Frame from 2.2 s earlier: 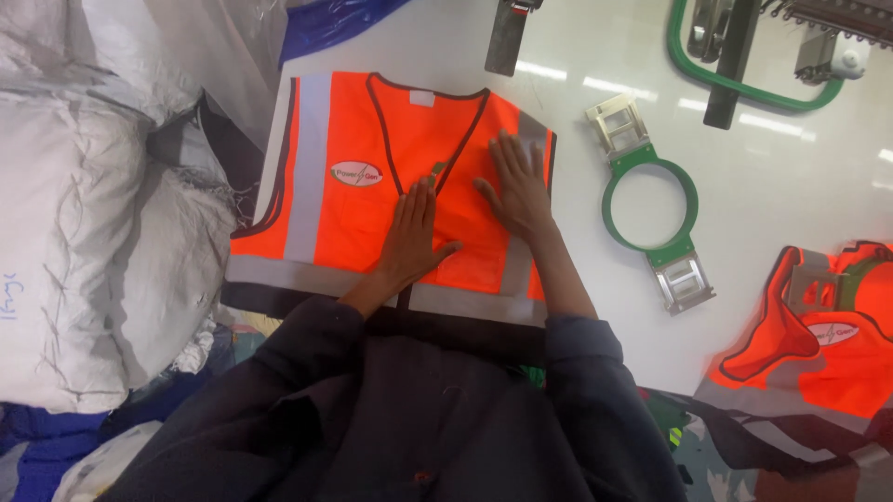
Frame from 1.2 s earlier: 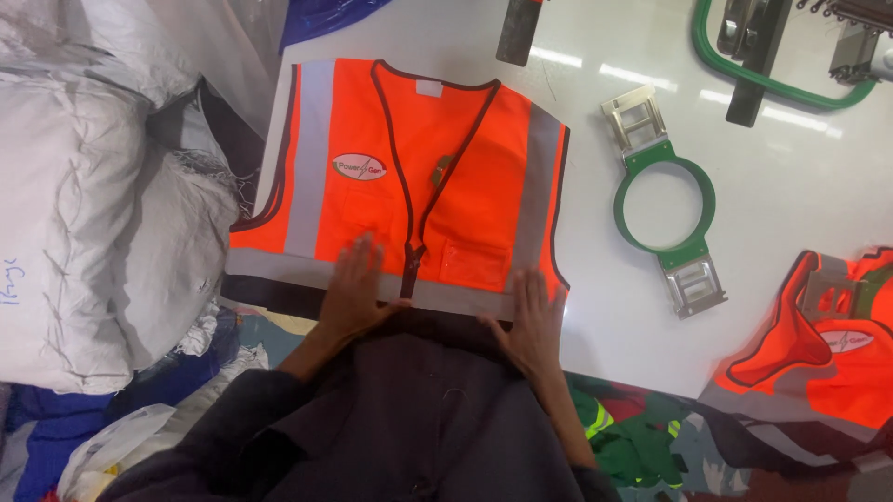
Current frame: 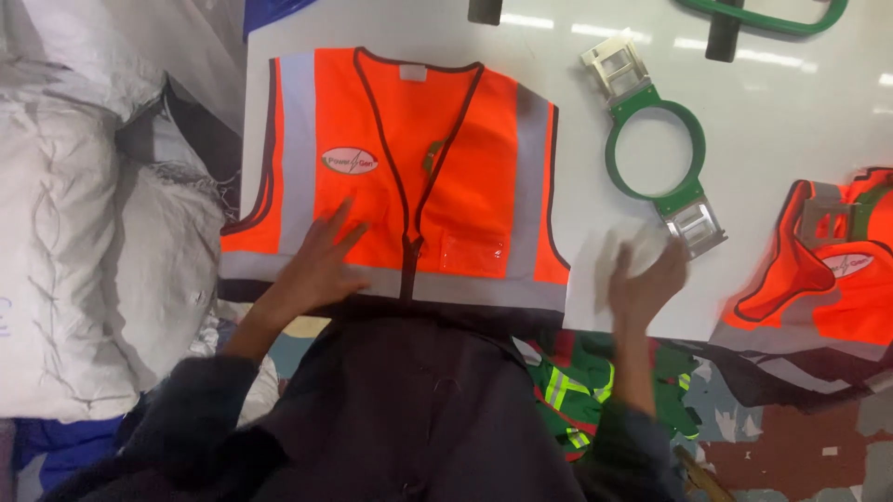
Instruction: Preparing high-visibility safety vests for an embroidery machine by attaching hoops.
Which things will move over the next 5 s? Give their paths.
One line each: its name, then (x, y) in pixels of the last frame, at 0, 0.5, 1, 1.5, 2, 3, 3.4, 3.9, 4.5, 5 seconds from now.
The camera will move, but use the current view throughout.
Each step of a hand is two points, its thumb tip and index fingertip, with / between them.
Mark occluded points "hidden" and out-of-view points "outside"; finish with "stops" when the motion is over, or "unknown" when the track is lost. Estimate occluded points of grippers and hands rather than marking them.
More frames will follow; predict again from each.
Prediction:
green hoop with metal brackets: (656, 149) (667, 158) (485, 180) (485, 176) (487, 175) (522, 200) (522, 196) (487, 186) (478, 185) (480, 177)
left hand: (366, 287)/(365, 224) (421, 163)/(409, 122) (365, 175)/(364, 154) (371, 171)/(370, 150) (371, 172)/(374, 151) (439, 141)/(444, 132) (441, 152)/(447, 143) (461, 135)/(454, 130) (457, 132)/(448, 134) (490, 250)/(493, 222)
right hand: (624, 247)/(675, 236) (709, 179)/(728, 154) (531, 162)/(521, 139) (533, 162)/(520, 137) (533, 159)/(525, 135) (571, 188)/(571, 163) (570, 185)/(567, 159) (533, 172)/(527, 148) (522, 171)/(515, 148) (523, 162)/(515, 141)

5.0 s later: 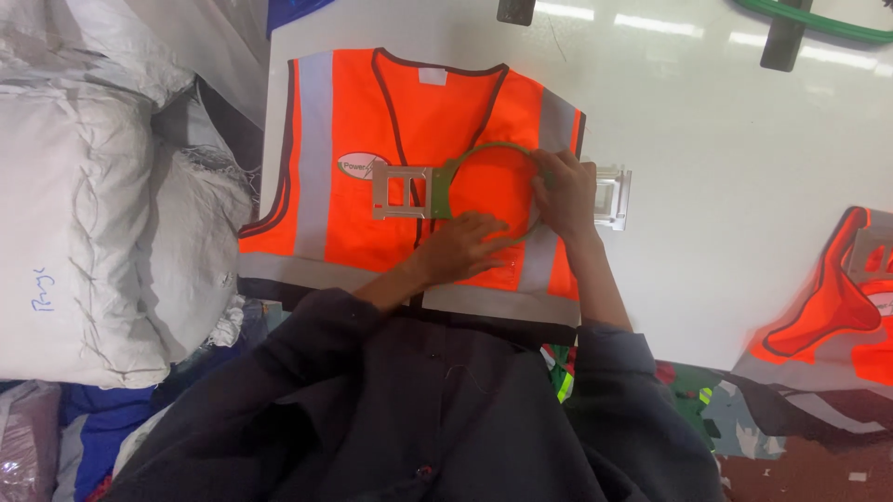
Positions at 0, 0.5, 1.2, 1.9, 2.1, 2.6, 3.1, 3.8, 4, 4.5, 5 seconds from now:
left hand: (500, 268)/(505, 240) (473, 262)/(482, 249) (485, 250)/(478, 247) (485, 252)/(478, 247) (485, 253)/(477, 250) (485, 251)/(478, 244) (484, 251)/(473, 240) (383, 169)/(381, 153) (386, 164)/(383, 148) (385, 159)/(383, 147) (410, 226)/(397, 195)
right hand: (540, 178)/(533, 156) (538, 178)/(533, 155) (539, 175)/(535, 154) (539, 174)/(534, 153) (536, 174)/(530, 153) (540, 173)/(535, 152) (539, 173)/(538, 152) (595, 199)/(628, 185) (596, 197)/(627, 186) (594, 198)/(628, 188) (546, 246)/(597, 229)

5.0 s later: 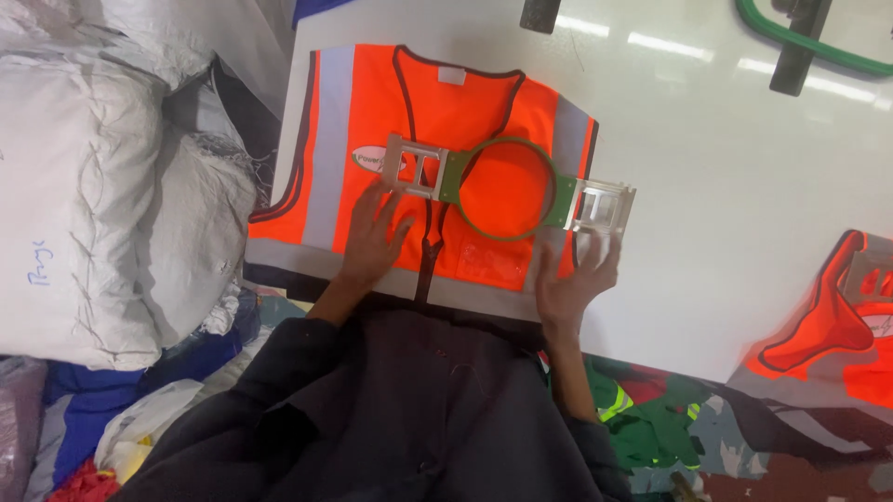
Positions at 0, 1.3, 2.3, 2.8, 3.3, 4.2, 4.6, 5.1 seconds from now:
orange safety vest: (434, 194) (434, 194) (430, 207) (419, 228) (419, 219) (419, 219) (419, 219) (423, 230)
green hoop with metal brackets: (507, 188) (495, 196) (489, 209) (489, 209) (483, 214) (488, 209) stops
left hand: (411, 220)/(401, 188) (433, 179)/(431, 150) (354, 298)/(356, 264) (346, 278)/(356, 257) (464, 180)/(475, 167) (466, 177)/(477, 163) (467, 184)/(469, 162) (373, 310)/(361, 263)
right hand: (545, 248)/(596, 232) (499, 279)/(526, 262) (509, 331)/(525, 311) (530, 339)/(531, 313) (531, 207)/(526, 184) (536, 206)/(528, 181) (534, 208)/(536, 184) (505, 338)/(522, 310)

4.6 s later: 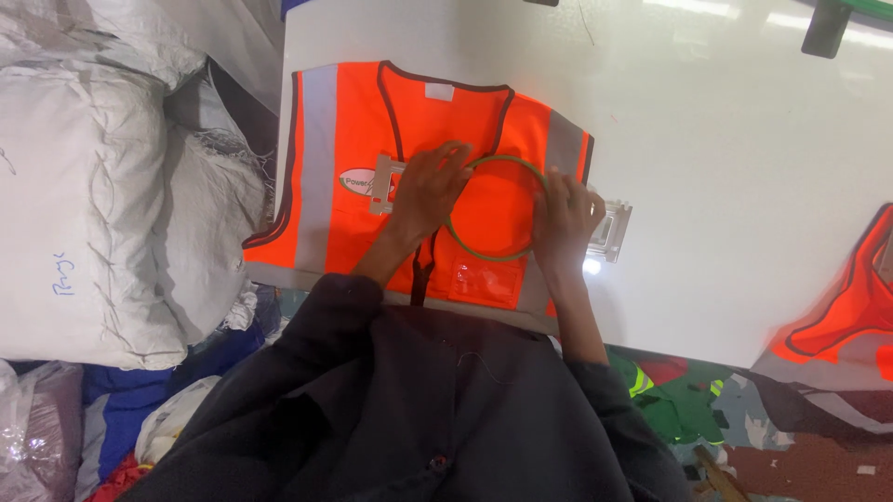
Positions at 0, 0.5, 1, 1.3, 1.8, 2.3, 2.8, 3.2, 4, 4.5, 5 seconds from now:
orange safety vest: (424, 215) (429, 223) (426, 213) (432, 223) (427, 233) stops
green hoop with metal brackets: (497, 209) (497, 211) (497, 211) (497, 211) (497, 211) (494, 239) (500, 218) (505, 199) (506, 226) (497, 235) (499, 232)
left hand: (471, 177)/(472, 154) (382, 308)/(368, 262) (370, 303)/(374, 275) (362, 302)/(376, 282) (392, 273)/(388, 249) (480, 222)/(481, 193) (468, 196)/(479, 176) (470, 186)/(482, 168) (477, 202)/(481, 176) (476, 188)/(478, 166) (479, 183)/(472, 173)
right hand: (543, 199)/(544, 174) (517, 331)/(533, 303) (530, 331)/(515, 306) (540, 341)/(527, 316) (542, 297)/(552, 286) (536, 227)/(537, 203) (539, 221)/(535, 193) (541, 215)/(538, 183) (548, 218)/(545, 198) stops

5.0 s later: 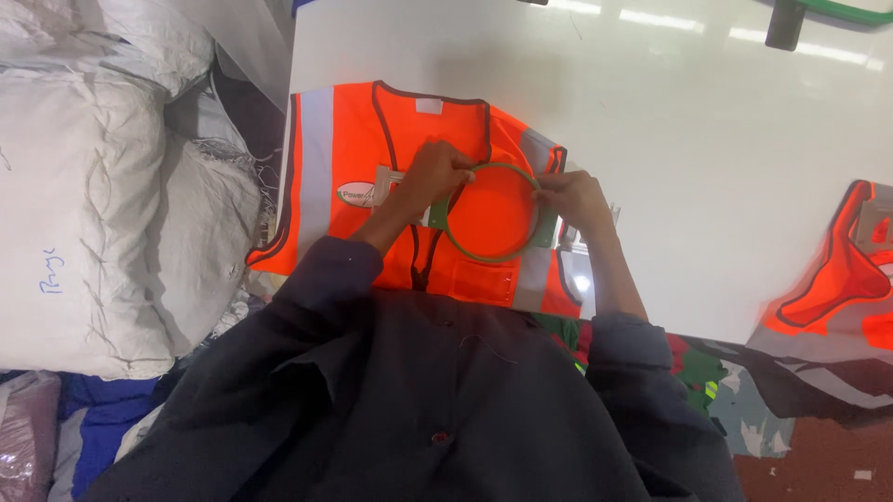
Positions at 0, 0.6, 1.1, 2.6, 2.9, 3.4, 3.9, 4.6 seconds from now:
orange safety vest: (420, 220) (434, 218) (432, 191) (426, 163) (423, 162) (430, 173) stops
green hoop with metal brackets: (493, 212) (499, 159) stops
left hand: (471, 175)/(464, 167) (354, 200)/(328, 165) (365, 172)/(343, 130) (465, 244)/(466, 206) (455, 240)/(453, 205) (396, 182)/(376, 152) (465, 113)/(467, 108) (473, 125)/(475, 131)
right hand: (537, 199)/(538, 185) (568, 250)/(638, 236) (501, 264)/(533, 228) (481, 247)/(511, 215) (482, 248)/(512, 217) (510, 238)/(538, 212) (526, 144)/(536, 125) (536, 132)/(534, 127)

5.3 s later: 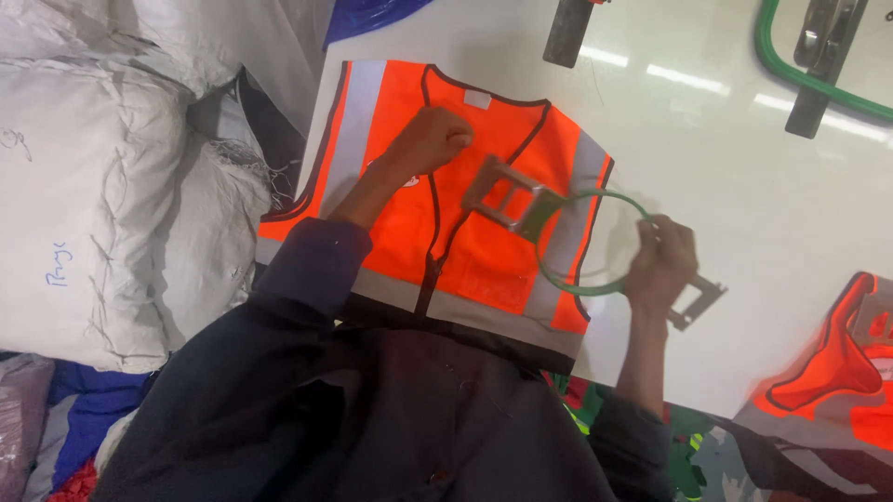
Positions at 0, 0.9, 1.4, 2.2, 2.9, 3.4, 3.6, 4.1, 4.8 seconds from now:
green hoop with metal brackets: (593, 244) (669, 266) stops
left hand: (472, 141)/(475, 137) (472, 187)/(466, 197) (474, 200)/(468, 196) (465, 189)/(449, 210) (472, 195)/(467, 202) (470, 193)/(464, 204) (466, 193)/(460, 205) (468, 191)/(465, 195) (471, 196)/(465, 198)
right hand: (645, 224)/(651, 217) (545, 236)/(563, 230) stops

